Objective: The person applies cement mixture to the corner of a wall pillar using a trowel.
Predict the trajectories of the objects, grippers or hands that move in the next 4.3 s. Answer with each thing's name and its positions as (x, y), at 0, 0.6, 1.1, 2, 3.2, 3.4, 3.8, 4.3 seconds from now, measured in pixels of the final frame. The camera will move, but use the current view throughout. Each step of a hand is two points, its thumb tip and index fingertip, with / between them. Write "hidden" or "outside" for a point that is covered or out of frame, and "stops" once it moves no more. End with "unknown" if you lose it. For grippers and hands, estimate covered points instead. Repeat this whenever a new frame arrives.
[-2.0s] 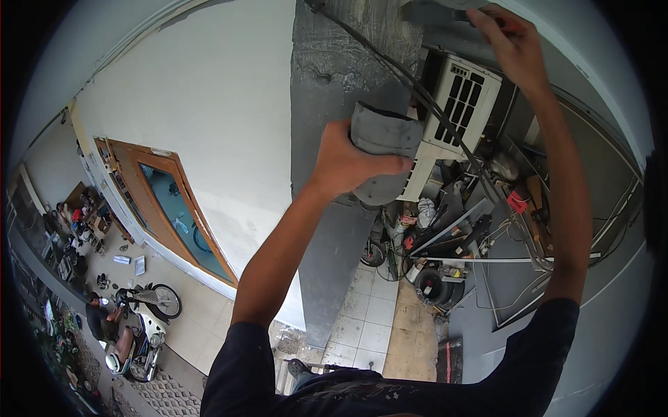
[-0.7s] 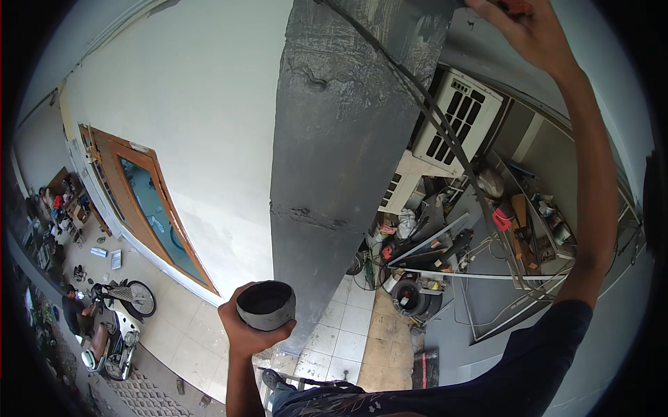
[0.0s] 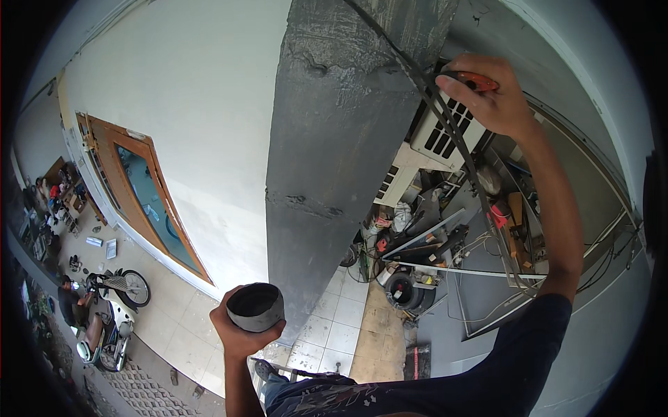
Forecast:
gray cut-off plastic container: (256, 308) (259, 314) (265, 316) (264, 318) (253, 312) (253, 316) (251, 322) (243, 323)
brush with orange and black handle: (440, 76) (474, 90) (475, 114) (477, 101) (407, 165) (410, 154) (372, 160) (345, 118)
left hand: (281, 322)/(255, 290) (284, 329)/(257, 296) (290, 332)/(264, 299) (290, 333)/(263, 301) (277, 326)/(252, 297) (276, 329)/(251, 300) (275, 335)/(251, 306) (266, 337)/(242, 308)
right hand: (444, 84)/(454, 82) (478, 96)/(485, 92) (483, 117)/(491, 113) (479, 104)/(487, 105) (423, 183)/(424, 176) (421, 170)/(427, 166) (384, 172)/(393, 175) (354, 129)/(366, 132)

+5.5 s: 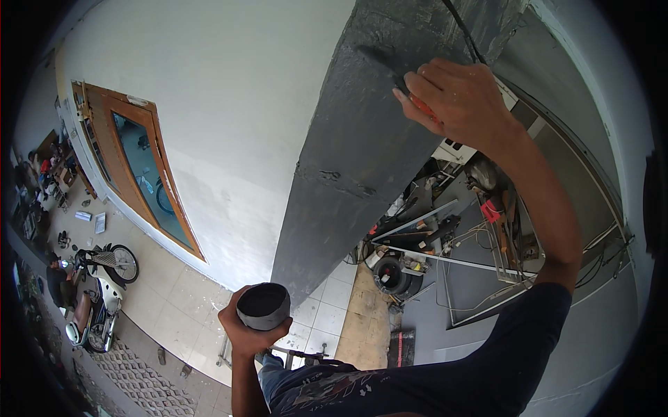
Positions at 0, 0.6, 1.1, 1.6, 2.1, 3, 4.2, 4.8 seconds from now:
gray cut-off plastic container: (264, 306) (264, 305) (271, 307) (281, 309) (287, 327) (293, 323) (261, 322) (264, 317)
brush with orange and black handle: (401, 82) (457, 126) (454, 162) (448, 175) (453, 175) (419, 208) (361, 239) (408, 159)
left hand: (289, 319)/(263, 290) (289, 319)/(264, 288) (296, 320)/(271, 290) (305, 322)/(280, 290) (313, 343)/(268, 309) (317, 335)/(275, 307) (284, 338)/(245, 302) (285, 335)/(255, 293)
right hand: (402, 86)/(424, 92) (453, 138)/(470, 135) (454, 177)/(465, 173) (452, 189)/(461, 187) (459, 184)/(465, 181) (425, 216)/(430, 209) (359, 244)/(366, 243) (409, 166)/(418, 160)

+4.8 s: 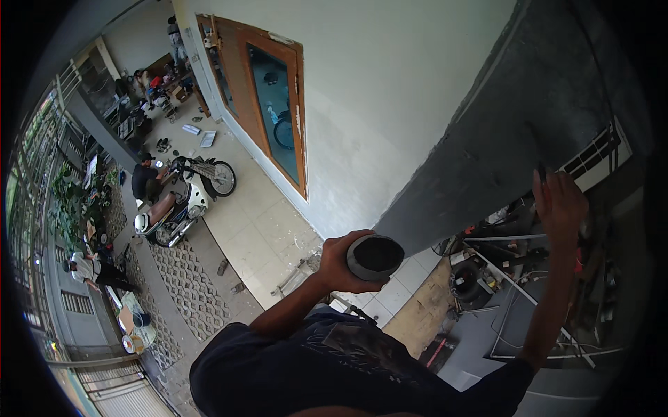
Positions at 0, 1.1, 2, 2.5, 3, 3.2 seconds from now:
gray cut-off plastic container: (374, 257) (368, 252) (367, 247) (365, 253) (364, 255) (359, 254)
brush with orange and black handle: (541, 167) (546, 56) (554, 40) (544, 60) (537, 112) (550, 111)
left hand: (383, 281)/(376, 234) (380, 274)/(373, 232) (379, 270)/(372, 229) (376, 273)/(369, 234) (372, 275)/(361, 232) (367, 275)/(353, 232)
right hand: (539, 174)/(548, 171) (551, 69)/(564, 78) (565, 58)/(571, 55) (552, 74)/(563, 76) (541, 126)/(548, 113) (552, 119)/(559, 107)

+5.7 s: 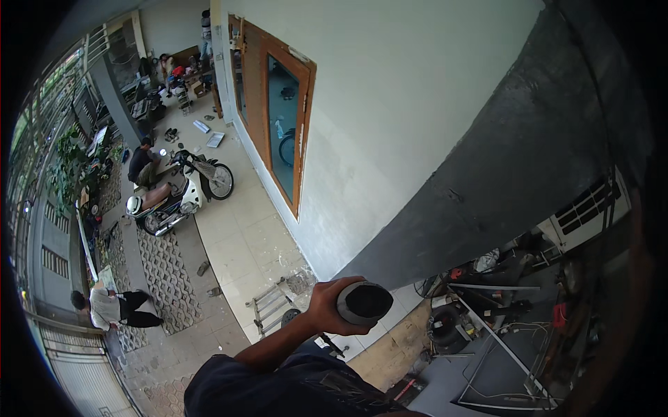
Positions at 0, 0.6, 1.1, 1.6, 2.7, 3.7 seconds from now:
gray cut-off plastic container: (364, 303) (355, 299) (355, 297) (359, 296) (366, 283) (366, 286)
brush with orange and black handle: hidden (625, 178) (626, 154) (627, 109) hidden hidden
left hand: (369, 329)/(368, 284) (367, 321)/(363, 280) (365, 318)/(361, 277) (369, 316)/(364, 276) (376, 303)/(371, 266) (376, 307)/(372, 269)
right hand: (634, 169)/(643, 211) (626, 188)/(636, 180) (621, 169)/(630, 169) (624, 120)/(627, 118) unknown

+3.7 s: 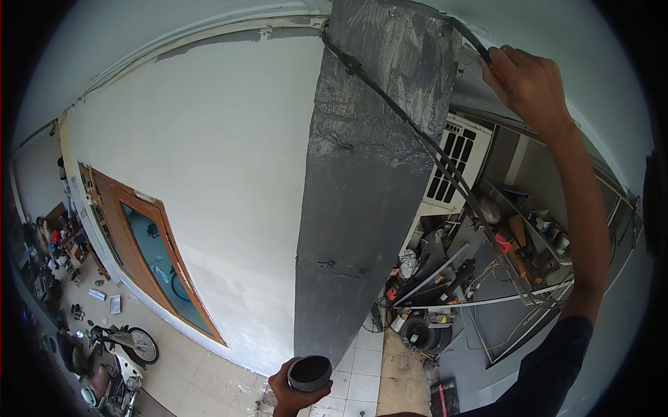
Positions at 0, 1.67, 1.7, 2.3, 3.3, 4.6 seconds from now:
gray cut-off plastic container: (310, 374) (315, 383) (315, 384) (326, 388) stops
brush with orange and black handle: (483, 53) (492, 52) (491, 61) (493, 60) (424, 39) (467, 126)
left hand: (331, 383)/(304, 359) (337, 392)/(308, 370) (338, 393)/(309, 370) (347, 397)/(319, 376) stops
right hand: (483, 65)/(498, 66) (496, 66)/(506, 63) (496, 70)/(505, 67) (492, 70)/(502, 67) (423, 51)/(444, 47) (473, 136)/(478, 128)

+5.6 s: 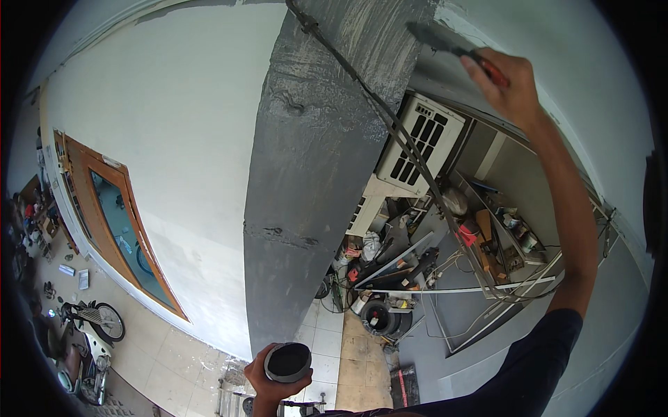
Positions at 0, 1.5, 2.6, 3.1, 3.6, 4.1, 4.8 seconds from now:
gray cut-off plastic container: (288, 363) (273, 354) (255, 350) (258, 353) (262, 355) (276, 360) (269, 364)
brush with orange and black handle: (462, 53) outside outside (450, 12) (464, 30) (380, 44) (371, 17)
left hand: (310, 371)/(277, 346) (293, 364)/(262, 340) (276, 361)/(248, 335) unknown
right hand: (464, 63)/(475, 69) outside outside (454, 26)/(467, 24) (463, 40)/(481, 42) (385, 54)/(401, 49) (368, 23)/(388, 26)

